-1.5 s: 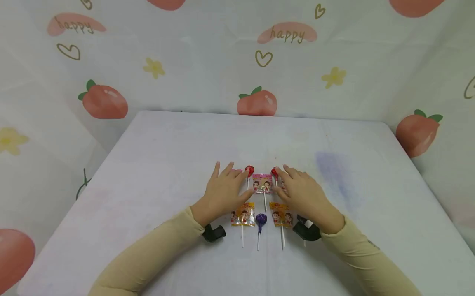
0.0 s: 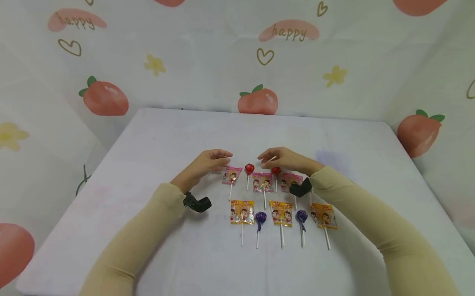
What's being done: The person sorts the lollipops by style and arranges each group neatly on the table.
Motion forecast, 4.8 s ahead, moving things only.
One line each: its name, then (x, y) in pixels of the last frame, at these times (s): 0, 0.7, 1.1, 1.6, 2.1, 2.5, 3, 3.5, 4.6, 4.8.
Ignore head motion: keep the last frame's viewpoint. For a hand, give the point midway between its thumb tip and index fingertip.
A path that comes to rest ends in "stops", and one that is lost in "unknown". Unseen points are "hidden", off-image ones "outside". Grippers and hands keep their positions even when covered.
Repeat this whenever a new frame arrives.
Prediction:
pink packet lollipop: (232, 177) (232, 176) (232, 176) (232, 176) (230, 176) (227, 152) (216, 131) (212, 146) stops
left hand: (228, 159) (231, 172) (232, 174) (232, 175) (228, 173) (224, 148) (209, 126) (205, 141) (208, 146) (209, 147)
right hand: (258, 164) (256, 176) stops

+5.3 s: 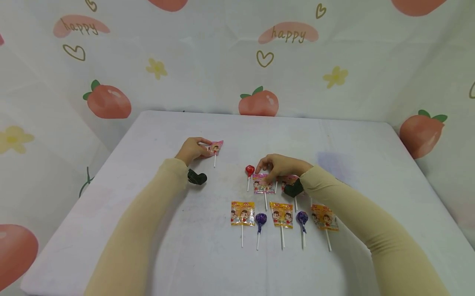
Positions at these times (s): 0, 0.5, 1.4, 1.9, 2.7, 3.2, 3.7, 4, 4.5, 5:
pink packet lollipop: (264, 185) (265, 185) (265, 180) (264, 175) (262, 157) (252, 151) (237, 139) (233, 140) (232, 149) (231, 149)
right hand: (257, 180) (259, 180) (260, 171) (262, 164) (263, 148) (253, 145) (240, 132) (235, 134) (232, 144) (234, 144)

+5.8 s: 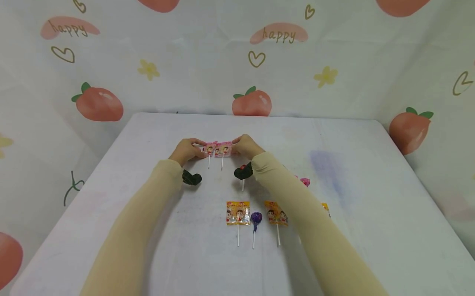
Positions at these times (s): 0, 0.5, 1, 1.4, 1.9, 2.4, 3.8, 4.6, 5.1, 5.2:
right hand: (229, 147) (229, 149) (229, 150) (230, 149) (232, 138) (256, 128) (286, 176) (285, 182) (288, 178) (288, 177)

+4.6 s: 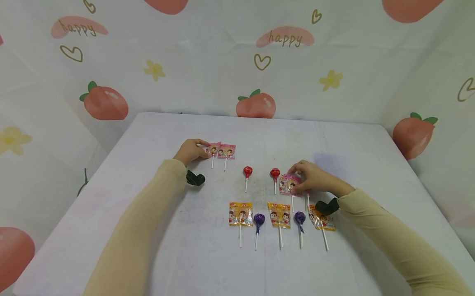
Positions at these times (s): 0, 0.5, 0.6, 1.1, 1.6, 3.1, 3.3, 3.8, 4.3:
pink packet lollipop: (290, 186) (291, 182) (291, 182) (294, 175) (291, 174) (247, 129) (245, 138) (245, 150) (244, 152)
right hand: (289, 184) (291, 180) (292, 179) (294, 172) (293, 169) (252, 121) (250, 131) (248, 144) (248, 145)

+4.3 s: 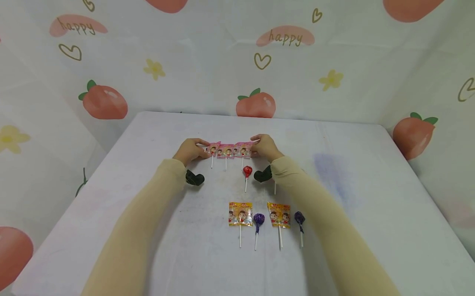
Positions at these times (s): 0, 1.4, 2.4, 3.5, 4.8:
right hand: (248, 145) (253, 140) (319, 143) (324, 208) (320, 221)

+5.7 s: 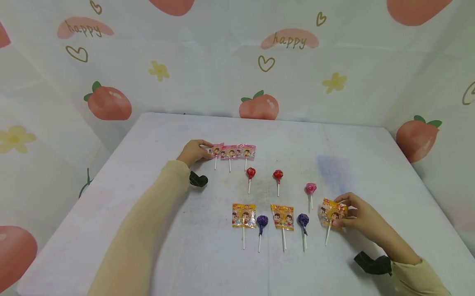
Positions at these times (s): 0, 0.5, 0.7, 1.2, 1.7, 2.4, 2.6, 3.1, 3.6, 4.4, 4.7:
orange packet lollipop: (332, 215) (336, 201) (338, 191) (327, 148) (293, 127) (272, 143) (269, 148) (265, 153) stops
right hand: (333, 215) (336, 196) (340, 183) (337, 137) (300, 120) (278, 139) (276, 142) (270, 148) (270, 150) stops

